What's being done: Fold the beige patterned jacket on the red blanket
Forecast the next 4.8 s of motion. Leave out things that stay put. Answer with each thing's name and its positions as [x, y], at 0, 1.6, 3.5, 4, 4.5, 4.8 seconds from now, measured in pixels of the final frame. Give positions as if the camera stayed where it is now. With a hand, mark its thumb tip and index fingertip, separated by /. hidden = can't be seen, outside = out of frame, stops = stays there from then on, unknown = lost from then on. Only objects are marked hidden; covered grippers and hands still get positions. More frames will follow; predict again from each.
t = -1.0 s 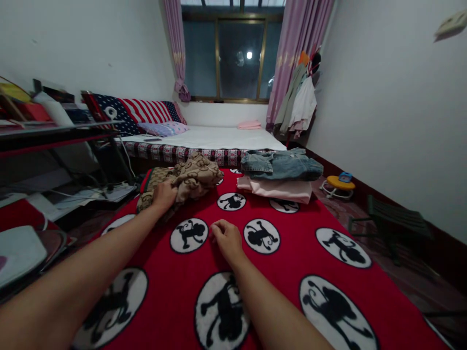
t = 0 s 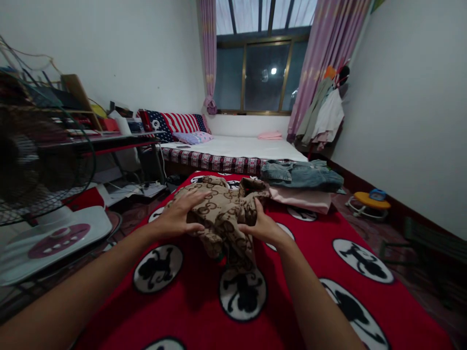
beige patterned jacket: [221, 212] [215, 246] [238, 285] [237, 273] [242, 242] [239, 251]
left hand: [201, 224]/[206, 193] [199, 176]/[189, 170] [179, 221]/[181, 217] [196, 232]/[199, 223] [194, 176]/[184, 159] [186, 237]/[195, 229]
right hand: [238, 227]/[255, 198] [276, 189]/[286, 175] [337, 264]/[331, 240] [281, 254]/[281, 252] [295, 180]/[309, 157] outside/[235, 321]

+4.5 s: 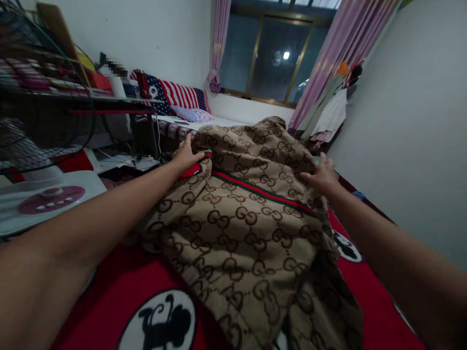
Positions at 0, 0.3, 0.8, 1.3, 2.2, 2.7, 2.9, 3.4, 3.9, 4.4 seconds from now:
beige patterned jacket: [244, 219] [248, 223] [244, 233] [242, 245] [243, 236] [232, 232] [238, 230] [235, 234] [239, 242] [234, 245]
left hand: [202, 151]/[193, 133] [195, 207]/[202, 203] [156, 231]/[168, 240] [214, 226]/[218, 222] [249, 245]/[254, 237] [180, 168]/[175, 166] [184, 169]/[176, 165] [206, 145]/[212, 131] [194, 233]/[203, 202] [164, 252]/[166, 247]
right hand: [300, 170]/[317, 149] [267, 332]/[241, 277] [312, 293]/[324, 310] unknown

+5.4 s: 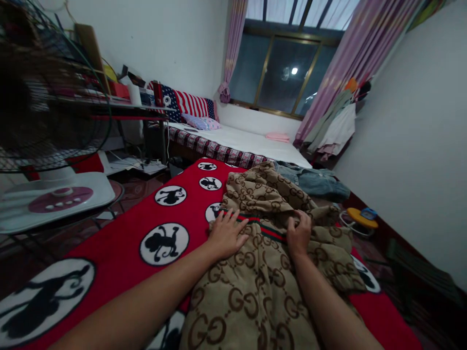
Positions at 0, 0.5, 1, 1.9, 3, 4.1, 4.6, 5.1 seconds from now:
beige patterned jacket: [266, 253] [270, 239] [266, 239] [244, 232] [251, 243] [247, 244] [245, 236] [250, 234]
left hand: [247, 236]/[248, 220] [249, 236]/[247, 220] [241, 221]/[237, 207] [225, 193]/[226, 177] [236, 207]/[238, 200] [238, 214]/[237, 201] [194, 187]/[206, 186] [224, 187]/[221, 181]
right hand: [291, 218]/[292, 211] [251, 189]/[250, 174] [264, 190]/[268, 192] [247, 167]/[254, 157] [216, 323]/[193, 305] [345, 159]/[350, 160] outside/[167, 297] [193, 267]/[192, 247]

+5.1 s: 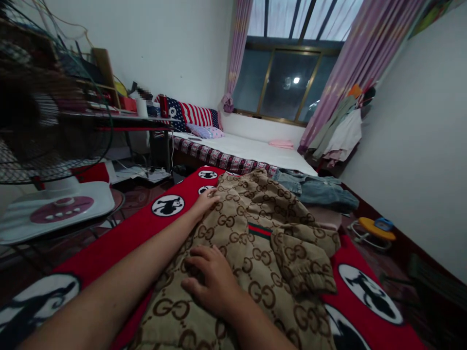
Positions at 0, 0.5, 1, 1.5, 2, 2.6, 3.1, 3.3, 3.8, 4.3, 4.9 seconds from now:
beige patterned jacket: [248, 248] [249, 245] [248, 250] [244, 258] [242, 259] [240, 258] [240, 262] [238, 259] [239, 260] [234, 256] [237, 254]
left hand: [223, 197]/[220, 190] [229, 181]/[231, 174] [237, 207]/[236, 198] [223, 224]/[226, 210] [208, 216]/[204, 208] [195, 214]/[196, 211] [231, 224]/[231, 212] [230, 227]/[231, 214] [230, 227]/[231, 214] [201, 197]/[214, 197] [224, 216]/[235, 210]
right hand: [183, 286]/[184, 263] [219, 236]/[215, 233] [216, 245]/[219, 231] [220, 246]/[220, 233] [222, 247]/[223, 235] [201, 278]/[199, 257] [206, 285]/[202, 283] [236, 254]/[236, 245] [296, 237]/[291, 229] [240, 237]/[234, 221] [292, 214]/[297, 208]

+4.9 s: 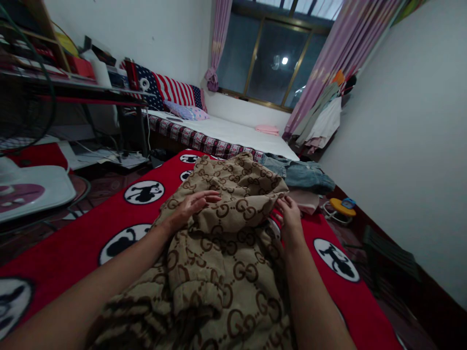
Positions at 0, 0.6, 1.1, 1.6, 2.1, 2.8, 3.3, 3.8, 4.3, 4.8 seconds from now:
beige patterned jacket: [223, 238] [217, 241] [220, 251] [199, 249] [198, 232] [207, 227] [203, 233] [204, 244] [196, 255] [199, 256]
left hand: [208, 201]/[220, 194] [201, 197]/[203, 198] [204, 197]/[205, 198] unknown
right hand: [277, 197]/[281, 191] [249, 220]/[247, 212] [288, 302]/[287, 275] [251, 293]/[250, 248] [191, 298]/[183, 265] [251, 172]/[252, 168] [228, 182]/[230, 176] [234, 207]/[233, 198] [219, 220]/[218, 216] [215, 219]/[207, 204]

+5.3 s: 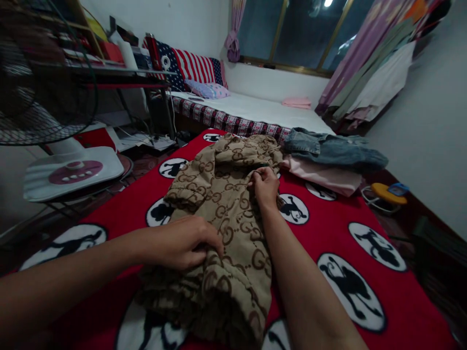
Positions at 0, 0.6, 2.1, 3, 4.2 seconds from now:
beige patterned jacket: [223, 219] [225, 219] hidden [234, 210] [237, 199]
left hand: [202, 254]/[226, 264] [254, 196]/[254, 187] unknown
right hand: [253, 174]/[253, 173] [263, 176]/[262, 169] unknown

